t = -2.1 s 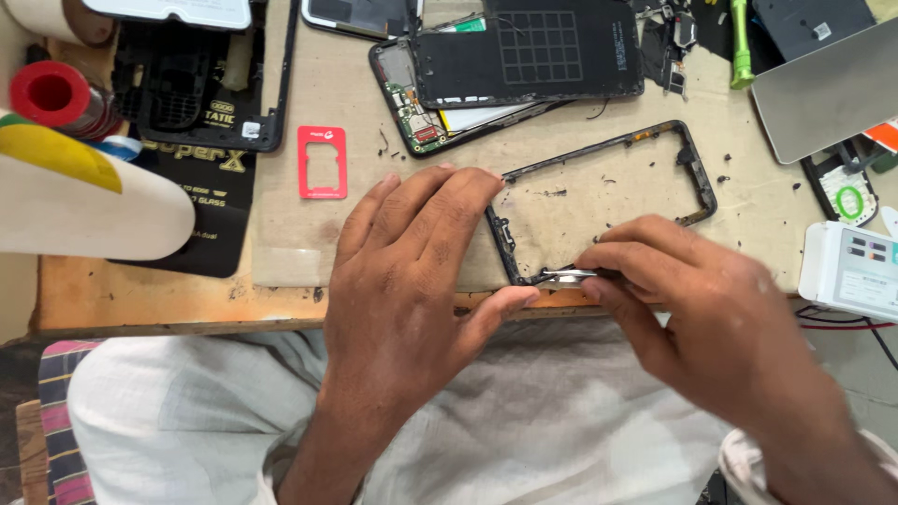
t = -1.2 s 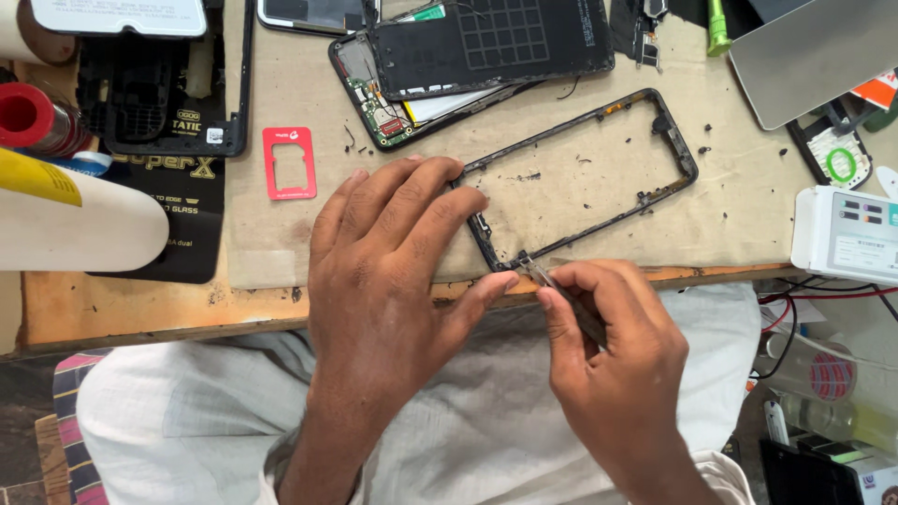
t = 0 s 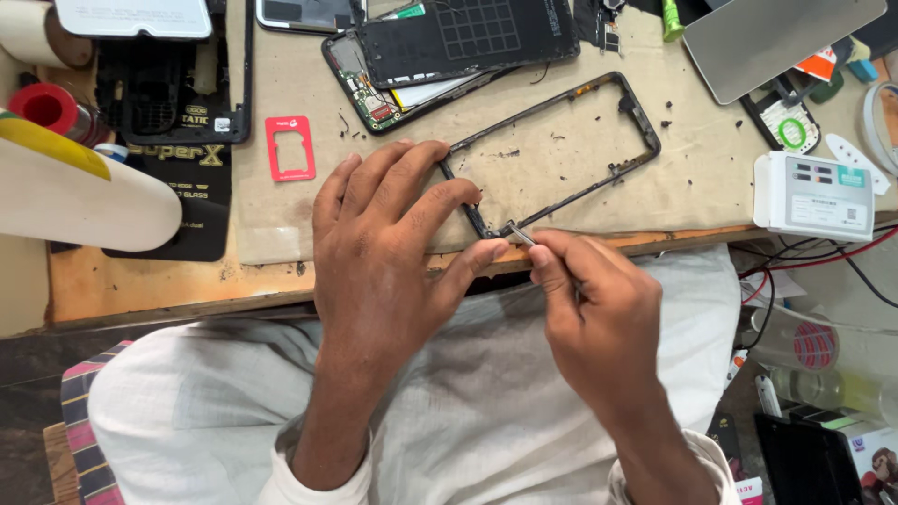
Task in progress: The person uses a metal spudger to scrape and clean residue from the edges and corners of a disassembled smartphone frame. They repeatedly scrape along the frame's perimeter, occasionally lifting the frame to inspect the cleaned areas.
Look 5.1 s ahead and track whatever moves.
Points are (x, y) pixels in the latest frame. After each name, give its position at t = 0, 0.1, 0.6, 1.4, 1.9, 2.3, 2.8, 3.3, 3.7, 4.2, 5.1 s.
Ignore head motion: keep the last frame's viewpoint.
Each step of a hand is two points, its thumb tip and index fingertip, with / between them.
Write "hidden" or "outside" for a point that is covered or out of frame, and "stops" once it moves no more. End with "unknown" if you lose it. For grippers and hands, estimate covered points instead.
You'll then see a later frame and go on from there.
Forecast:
black smartphone frame: (549, 154) (551, 156) (557, 149) (564, 142) (562, 146) (560, 147) (560, 145) (567, 143) (564, 146) (570, 142) (573, 140)
metal tweezers: (540, 251) (540, 251) (556, 258) (559, 245) (569, 247) (569, 244) (576, 239) (579, 238) (571, 230) (574, 224) (585, 219)
right hand: (534, 242)/(536, 231) (533, 251)/(535, 238) (534, 250)/(537, 231) (545, 236)/(548, 224) (540, 233)/(552, 224) (545, 229)/(545, 221) (547, 221)/(562, 221) (547, 226)/(566, 216) (556, 223)/(564, 217) (561, 218)/(572, 209) (575, 217)/(575, 202)

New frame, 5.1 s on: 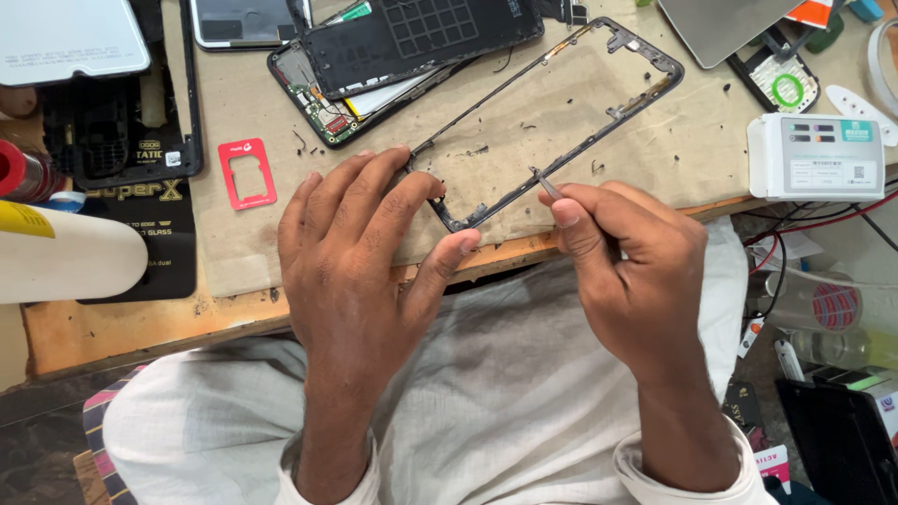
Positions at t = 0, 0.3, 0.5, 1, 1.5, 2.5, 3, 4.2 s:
black smartphone frame: (544, 125) (544, 110) (546, 129) (543, 128) (545, 134) (541, 133) (543, 134) (518, 125)
metal tweezers: (568, 206) (569, 205) (566, 206) (580, 221) (590, 214) (582, 195) (598, 211) (560, 289)
left hand: (477, 236)/(429, 190) (477, 236)/(429, 190) (476, 237)/(431, 191) (475, 238)/(428, 188) (475, 238)/(427, 192) (474, 239)/(430, 193) (474, 239)/(427, 193) (526, 300)/(475, 210)
right hand: (558, 204)/(557, 189) (556, 203)/(560, 189) (554, 205)/(554, 195) (549, 205)/(563, 193) (556, 198)/(578, 192) (573, 195)/(581, 185) (561, 196)/(587, 184) (585, 297)/(601, 275)

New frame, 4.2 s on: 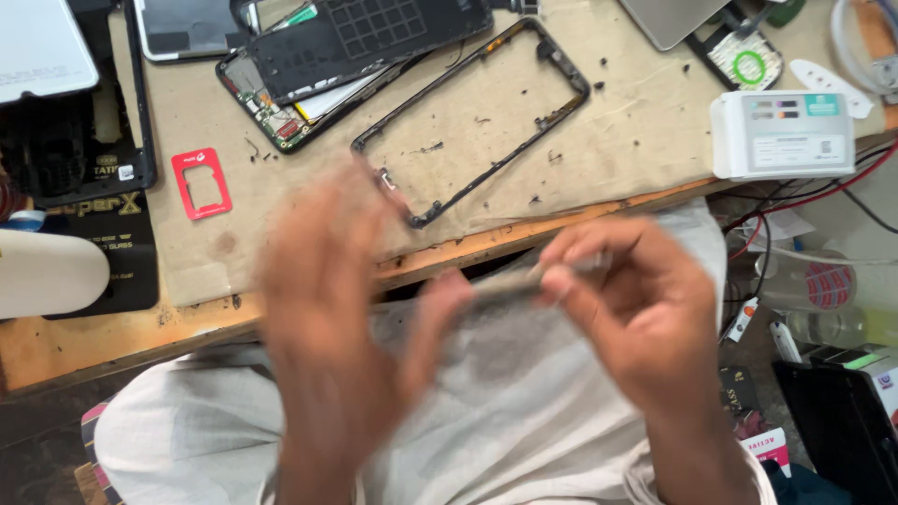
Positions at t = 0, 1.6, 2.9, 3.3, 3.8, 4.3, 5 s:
metal tweezers: (526, 281) (389, 388) (310, 377) (417, 332) (484, 320) (491, 341) (501, 346)
left hand: (483, 293)/(423, 205) (396, 384)/(419, 428) (317, 388)/(358, 429) (415, 298)/(472, 351) (478, 332)/(498, 350) (488, 353)/(506, 349) (496, 349)/(513, 352)
right hand: (551, 287)/(565, 264) (748, 234)/(769, 230) (724, 138)/(726, 98) (635, 149)/(640, 126) (517, 300)/(500, 291) (526, 312)/(520, 319) (532, 310)/(526, 323)

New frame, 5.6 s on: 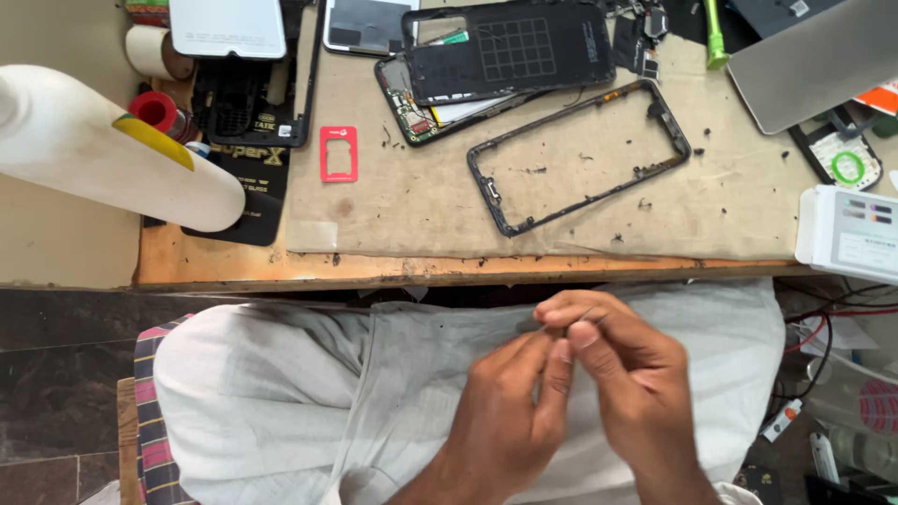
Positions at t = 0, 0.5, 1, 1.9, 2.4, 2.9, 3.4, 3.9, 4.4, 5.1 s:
black smartphone frame: (579, 157) (585, 154) (591, 152) (588, 151) (592, 157) (593, 159) (589, 154) (592, 156) (594, 160) (599, 171)
metal tweezers: (572, 327) (586, 257) (578, 258) (591, 264) (539, 226) (606, 242) (576, 271) (574, 285) (554, 268) (604, 298)
left hand: (570, 350)/(568, 343) (503, 241)/(488, 133) (523, 236)/(502, 150) (521, 242)/(509, 175) (529, 246)/(492, 130) (533, 248)/(489, 142) (529, 249)/(489, 144) (534, 250)/(498, 163) (519, 253)/(500, 189) (534, 263)/(525, 237)
right hand: (576, 327)/(554, 312) (566, 264)/(570, 243) (561, 261)/(568, 251) (553, 254)/(566, 230) (543, 242)/(541, 222) (580, 251)/(581, 221) (562, 275)/(564, 259) (562, 283)/(569, 280) (542, 269)/(557, 270) (597, 300)/(606, 279)

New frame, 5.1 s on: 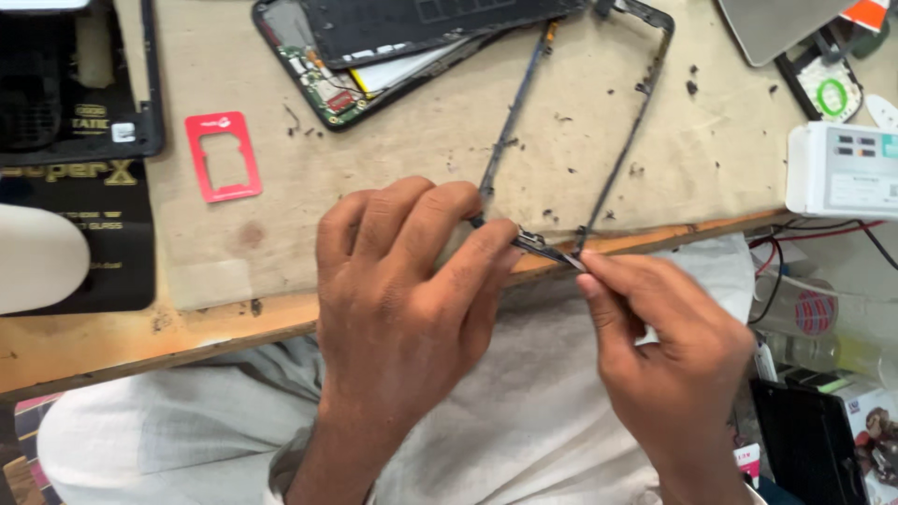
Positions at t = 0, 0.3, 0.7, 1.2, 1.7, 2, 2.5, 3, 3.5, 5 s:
black smartphone frame: (575, 129) (572, 138) (560, 123) (556, 117) (552, 108) (550, 109) (554, 93) (573, 96) (606, 106) (608, 88)
metal tweezers: (589, 275) (594, 305) (603, 294) (603, 283) (605, 278) (604, 283) (629, 278) (651, 276) (632, 264) (621, 299)
black phone back cover: (442, 17) (442, 17) (411, 23) (398, 15) (398, 15) (398, 15) (355, 0) outside stops
left hand: (513, 253)/(498, 225) (512, 259)/(497, 237) (510, 259)/(500, 237) (509, 258)/(502, 232) (516, 252)/(505, 229) (516, 254)/(504, 232) (513, 268)/(531, 241) (534, 266)/(549, 238) (556, 252)/(557, 227) (588, 345)/(591, 280)
right hand: (581, 278)/(590, 254) (570, 295)/(584, 274) (572, 285)/(592, 268) (573, 281)/(591, 256) (574, 269)/(589, 253) (570, 270)/(591, 253) (597, 261)/(619, 248) (621, 265)/(638, 248) (624, 268)/(638, 253) (627, 333)/(634, 309)

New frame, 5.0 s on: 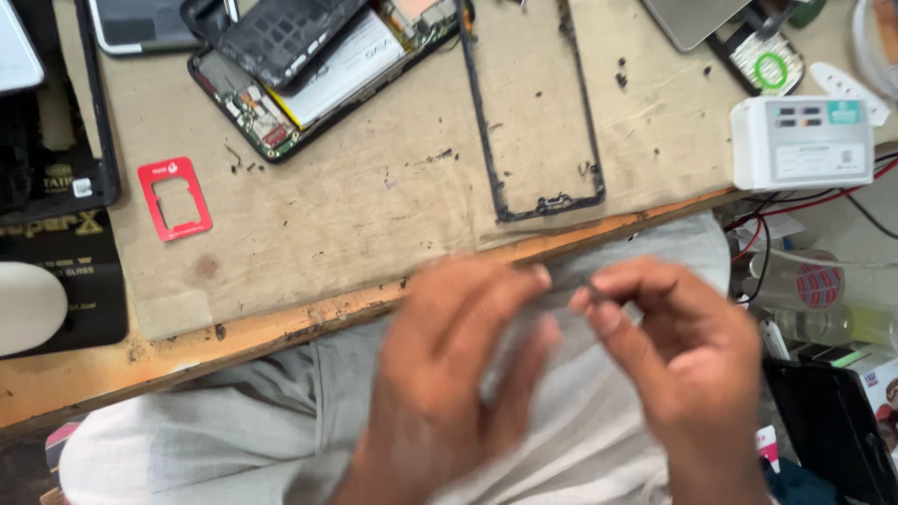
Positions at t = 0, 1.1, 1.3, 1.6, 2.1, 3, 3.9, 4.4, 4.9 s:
metal tweezers: (589, 289) hidden hidden (434, 408) (503, 486) (536, 349) (571, 322) (569, 330) (671, 227)
right hand: (599, 322)/(602, 297) (622, 378)/(636, 368) (730, 274)/(742, 245) (612, 352)/(604, 290) (602, 459)/(610, 444) (551, 360)/(515, 335) (594, 322)/(594, 309) (606, 328)/(614, 311) (616, 237)/(615, 204)

